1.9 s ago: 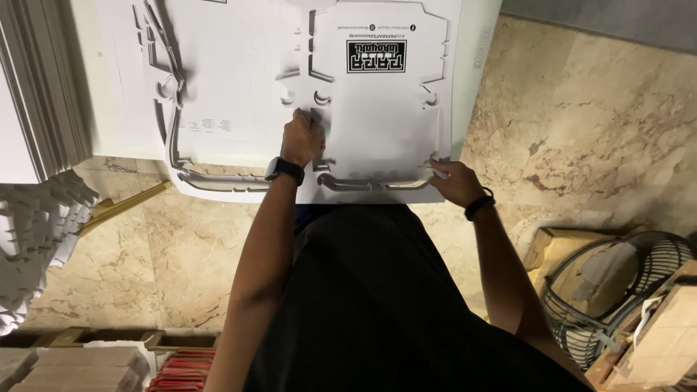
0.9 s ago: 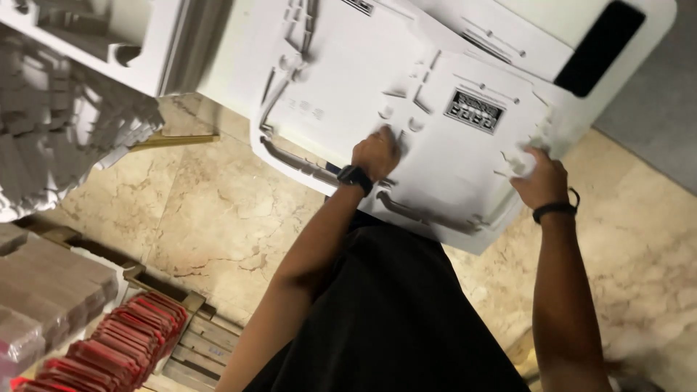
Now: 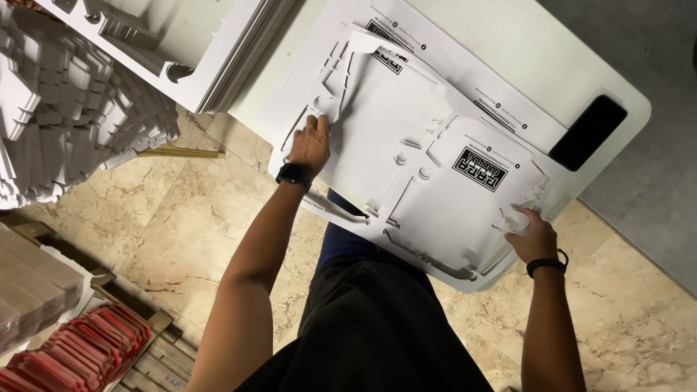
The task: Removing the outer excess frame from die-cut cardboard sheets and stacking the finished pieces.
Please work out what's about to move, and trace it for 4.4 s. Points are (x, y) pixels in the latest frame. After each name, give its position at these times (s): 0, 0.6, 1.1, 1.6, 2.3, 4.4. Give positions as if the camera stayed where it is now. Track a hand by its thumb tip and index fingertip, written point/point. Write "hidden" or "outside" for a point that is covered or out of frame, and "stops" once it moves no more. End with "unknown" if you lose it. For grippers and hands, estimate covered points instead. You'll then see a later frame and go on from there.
white cardboard cut-out frame: (414, 156) (417, 155) (417, 158) (419, 154) (415, 162) (344, 222)
left hand: (324, 140)/(326, 128) (319, 114)/(325, 80) (326, 131)/(342, 110) (314, 121)/(324, 87) (312, 125)/(323, 97) (136, 223)/(119, 185)
right hand: (503, 235)/(517, 210) (506, 235)/(515, 208) (504, 235)/(518, 210) (503, 235)/(518, 211) (527, 241)/(546, 213) (599, 179)/(620, 118)

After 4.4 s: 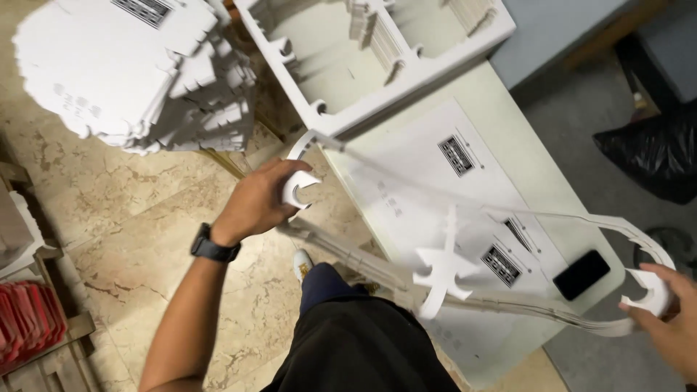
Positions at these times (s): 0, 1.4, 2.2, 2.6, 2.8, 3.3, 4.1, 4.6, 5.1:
white cardboard cut-out frame: (444, 267) outside outside outside outside outside (373, 15) (376, 26) (376, 18)
left hand: (294, 203)/(309, 170) outside outside outside outside outside (293, 65)/(271, 50) (296, 50)/(272, 45) (278, 40)/(264, 3)
right hand: (625, 303)/(643, 264) outside outside outside outside outside outside (470, 7)/outside (472, 14)/outside

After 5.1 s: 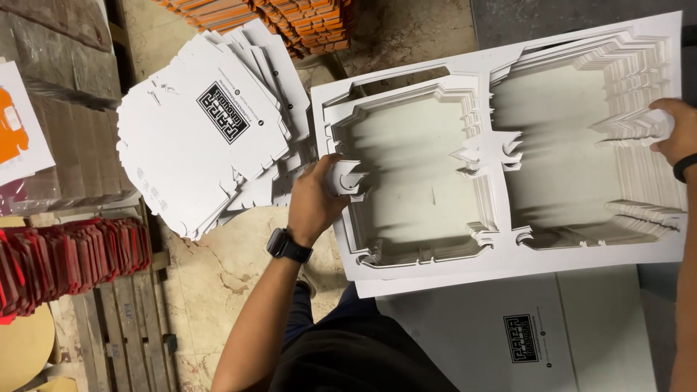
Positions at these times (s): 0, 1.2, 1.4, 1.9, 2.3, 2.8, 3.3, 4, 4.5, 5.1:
white die-cut box blanks with logo: outside outside outside outside outside outside outside outside outside (118, 326)
left hand: (345, 200)/(342, 157) (355, 198)/(348, 166) (364, 195)/(348, 168) (366, 191)/(353, 175) (355, 201)/(364, 164) (372, 207)/(383, 158) (314, 335)/(330, 322) outside outside (33, 375)/(39, 324)
right hand: (648, 150)/(648, 104) (655, 139)/(656, 98) (651, 141)/(652, 100) (655, 134)/(671, 64) (522, 279)/(537, 266) (427, 380)/(448, 377) outside outside outside outside/(288, 364)

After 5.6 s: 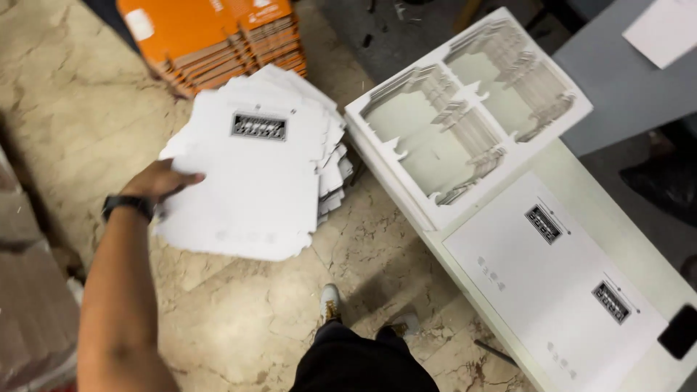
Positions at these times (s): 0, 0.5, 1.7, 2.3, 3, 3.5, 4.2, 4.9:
white die-cut box blanks with logo: (248, 174) (281, 162) hidden hidden hidden hidden hidden hidden
rectangular white sheets with two logos: (553, 285) (553, 285) (537, 291) (522, 302) (532, 306) (535, 298) (527, 285) (555, 299)
left hand: (203, 178)/(189, 171) (249, 176)/(254, 184) (529, 360)/(495, 350) (505, 350)/(475, 352) (539, 360)/(513, 354) (514, 372)/(500, 371) outside outside

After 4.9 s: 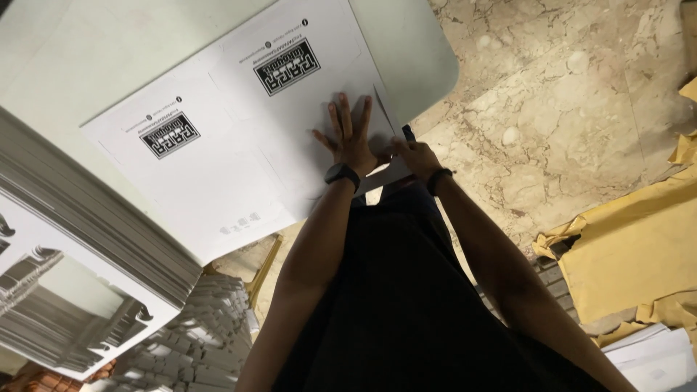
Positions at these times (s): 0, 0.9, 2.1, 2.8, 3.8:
left hand: (369, 155)/(370, 97) (374, 95)/(318, 44) (351, 69)/(282, 34) (348, 65)/(294, 25) (307, 9)/outside
right hand: (383, 139)/(391, 160) (369, 76)/(381, 74) (361, 60)/(366, 65) (357, 47)/(364, 64) outside

